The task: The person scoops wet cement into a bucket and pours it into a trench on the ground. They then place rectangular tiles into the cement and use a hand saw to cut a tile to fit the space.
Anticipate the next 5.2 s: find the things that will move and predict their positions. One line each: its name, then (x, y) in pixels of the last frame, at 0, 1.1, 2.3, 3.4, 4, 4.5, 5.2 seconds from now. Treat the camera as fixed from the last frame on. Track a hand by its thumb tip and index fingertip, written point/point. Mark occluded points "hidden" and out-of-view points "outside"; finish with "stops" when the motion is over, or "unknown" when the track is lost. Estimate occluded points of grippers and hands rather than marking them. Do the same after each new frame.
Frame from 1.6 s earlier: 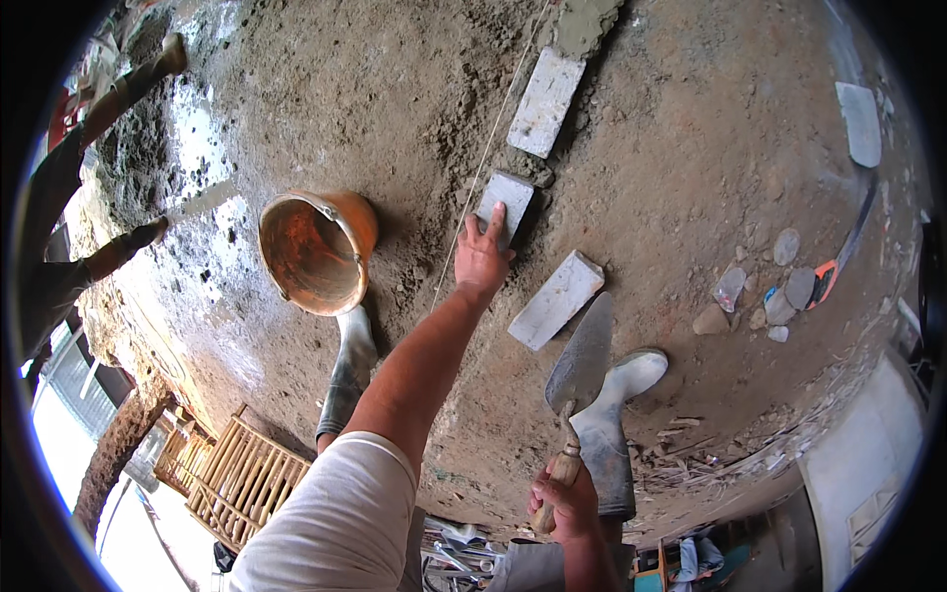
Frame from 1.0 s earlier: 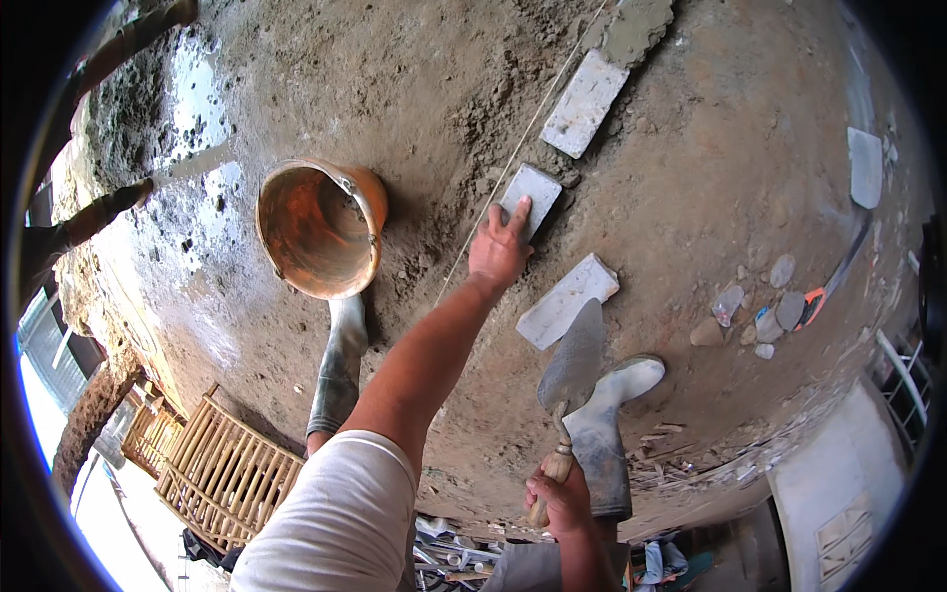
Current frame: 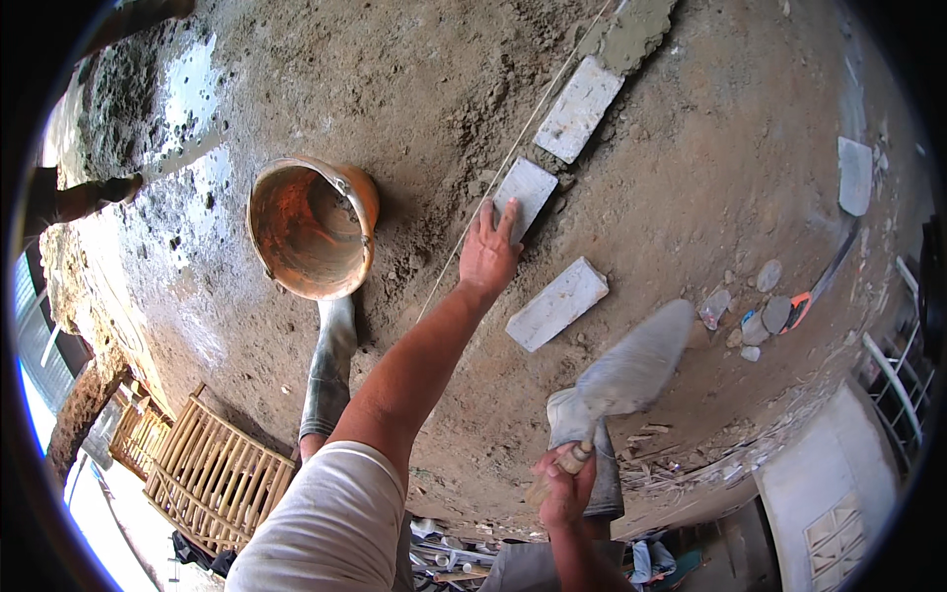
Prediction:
orange mortar bucket: (312, 228) (312, 228) (312, 228) (285, 243) (323, 303) (379, 237) (348, 268)
wooden-handled trowel: (621, 380) (626, 163) (586, 225) (382, 227) (369, 334) (470, 312) (611, 196)
gray rectangular brick: (521, 198) (504, 209) (509, 209) (507, 224) stops
left hand: (518, 250)/(512, 200) (508, 235)/(500, 193) (499, 240)/(488, 216) (262, 291)/(249, 281) (270, 335)/(244, 329) (308, 266)/(299, 259) (286, 294)/(280, 292)
right hand: (551, 465)/(562, 451) (543, 185)/(559, 160) (524, 248)/(539, 230) (426, 311)/(428, 277) (418, 399)/(412, 351) (511, 397)/(514, 355) (617, 274)/(628, 250)

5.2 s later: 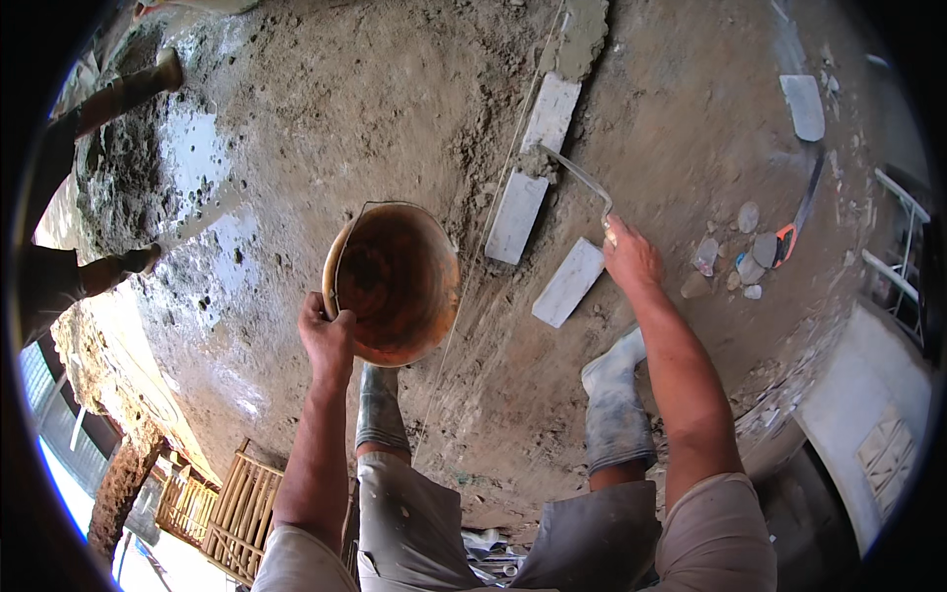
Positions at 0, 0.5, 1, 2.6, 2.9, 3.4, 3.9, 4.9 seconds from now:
orange mortar bucket: (392, 283) (405, 298) (399, 310) (423, 320) (425, 314) (429, 312) (443, 313) (424, 314)
wooden-handled trowel: (589, 182) (553, 211) (552, 205) (557, 193) (552, 195) (545, 218) (550, 229) (468, 297)
left hand: (342, 314)/(337, 312) (355, 332)/(350, 330) (357, 343)/(352, 341) (379, 348)/(375, 348) (383, 346)/(376, 347) (387, 343)/(380, 341) (394, 345)/(387, 343) (356, 352)/(349, 344)
right hand: (609, 243)/(613, 222) (550, 254)/(559, 248) (550, 248)/(554, 252) (562, 238)/(560, 244) (568, 225)/(566, 237) (551, 257)/(559, 256) (547, 266)/(552, 267) (511, 353)/(501, 324)

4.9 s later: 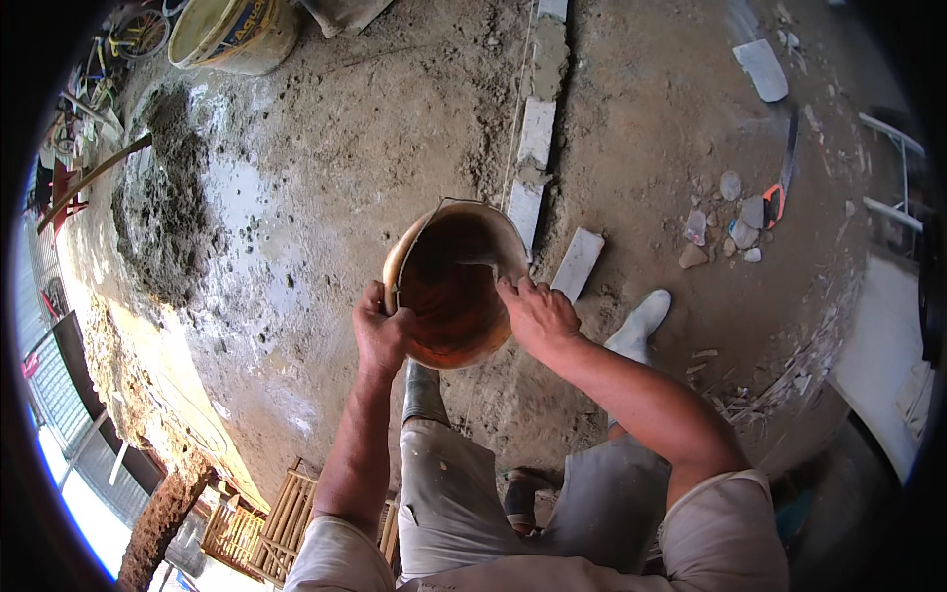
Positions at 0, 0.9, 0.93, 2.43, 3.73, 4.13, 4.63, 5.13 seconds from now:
orange mortar bucket: (453, 283) (449, 312) (453, 306) (417, 291) (291, 397) (235, 398) (184, 282) (179, 180)
wooden-handled trowel: (484, 266) (442, 341) (445, 337) (504, 285) (426, 278) (273, 263) (291, 152) (224, 100)
left hand: (402, 314)/(397, 307) (399, 333)/(389, 334) (399, 328)/(390, 329) (375, 322)/(367, 323) (292, 422)/(286, 417) (247, 420)/(249, 421) (179, 309)/(183, 318) (183, 200)/(181, 205)
right hand: (522, 306)/(513, 286) (480, 386)/(471, 371) (483, 384)/(474, 366) (513, 343)/(526, 322) (474, 354)/(480, 309) (305, 318)/(313, 277) (301, 195)/(319, 177) (225, 121)/(240, 108)

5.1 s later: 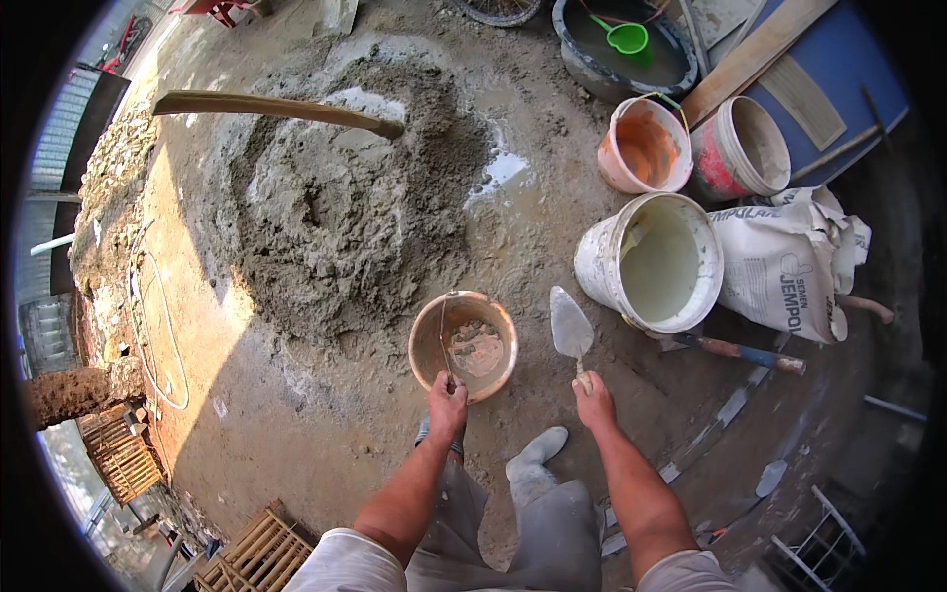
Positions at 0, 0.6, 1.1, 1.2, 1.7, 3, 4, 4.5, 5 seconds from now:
orange mortar bucket: (463, 346) (469, 352) (458, 329) (451, 324) (431, 312) (364, 342) (370, 347) (372, 351) (365, 346)
wooden-handled trowel: (573, 333) (567, 259) (490, 224) (481, 216) (447, 300) (368, 245) (366, 172) (391, 213) (358, 246)
left hand: (462, 384)/(458, 390) (429, 377)/(426, 373) (425, 349)/(424, 354) (423, 349)/(416, 351) (424, 354)/(405, 353) (367, 380)/(359, 393) (376, 386)/(370, 394) (377, 391)/(371, 399) (373, 386)/(365, 393)
right hand: (574, 385)/(586, 377) (559, 295)/(567, 295) (495, 256)/(500, 258) (491, 250)/(496, 251) (497, 321)/(492, 300) (367, 256)/(373, 253) (400, 198)/(400, 183) (402, 235)/(402, 226) (372, 262)/(366, 249)

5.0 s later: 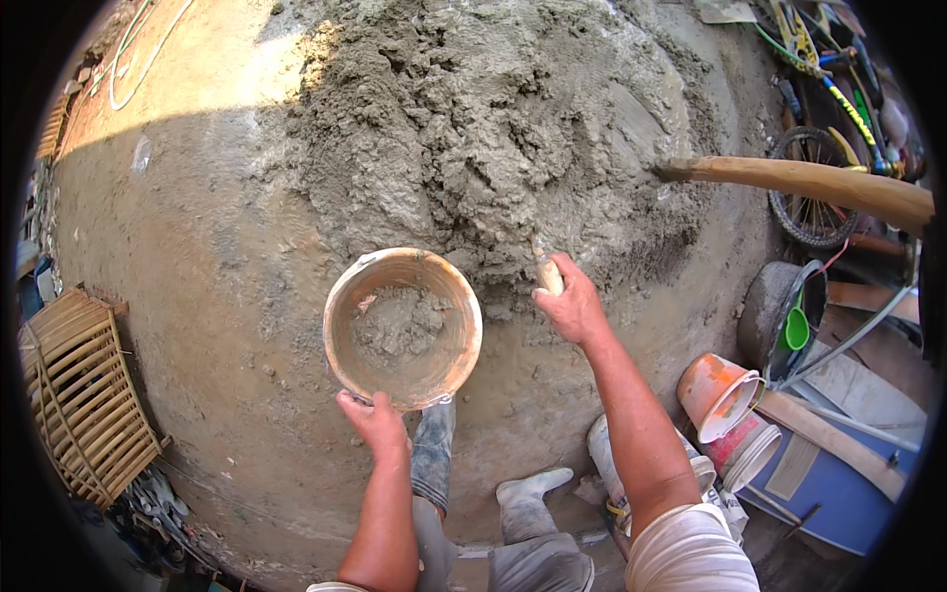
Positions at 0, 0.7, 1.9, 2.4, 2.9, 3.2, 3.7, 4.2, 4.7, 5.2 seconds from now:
wooden-handled trowel: (539, 249) (630, 153) (545, 272) (618, 225) (519, 242) (507, 248) (523, 265) (503, 261) (489, 186) (500, 157)
right hand: (539, 292)/(544, 264) (627, 212)/(641, 198) (546, 311)/(550, 275) (613, 294)/(628, 277) (513, 271)/(515, 259) (502, 274)/(505, 265) (521, 309)/(523, 286) (531, 349)/(543, 321) (481, 224)/(488, 219) (489, 192)/(496, 183)

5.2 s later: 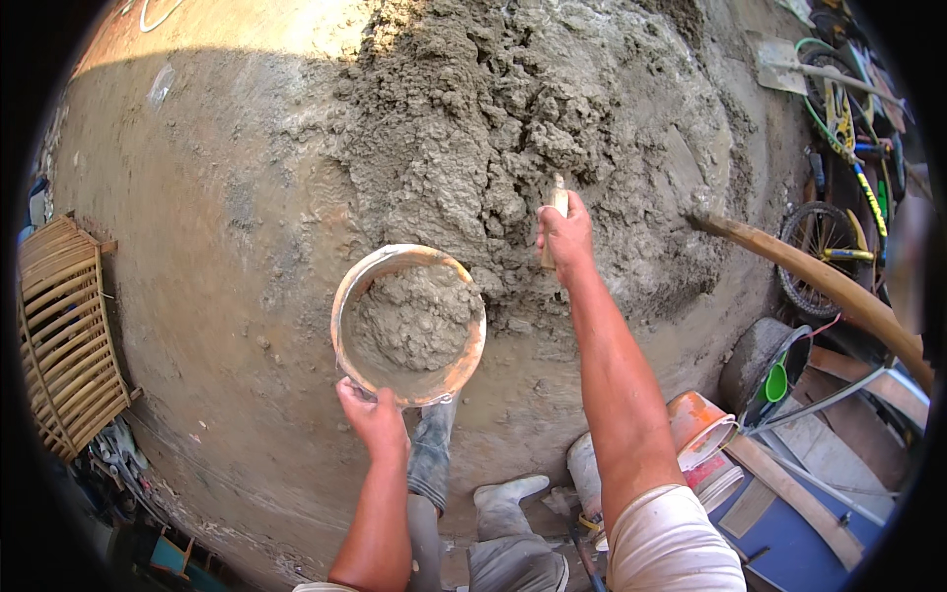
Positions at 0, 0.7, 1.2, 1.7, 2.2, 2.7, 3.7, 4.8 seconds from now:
orange mortar bucket: (410, 324) (406, 346) (372, 481) (331, 532) (340, 544) (332, 535) (334, 502) (331, 503)
wooden-handled trowel: (559, 178) (474, 352) (546, 439) (384, 503) (273, 524) (251, 519) (324, 515) (321, 502)
left hand: (385, 390)/(359, 373) (397, 410)/(373, 399) (384, 521)/(368, 516) (360, 553)/(355, 553) (362, 556)/(369, 557) (350, 544)/(362, 544) (352, 508)/(362, 496) (334, 502)/(345, 497)
right hand: (542, 209)/(549, 201) (522, 451)/(529, 416) (606, 510)/(613, 484) (462, 547)/(451, 529) (284, 544)/(274, 536) (230, 521)/(230, 517) (295, 519)/(294, 513) (301, 508)/(299, 496)

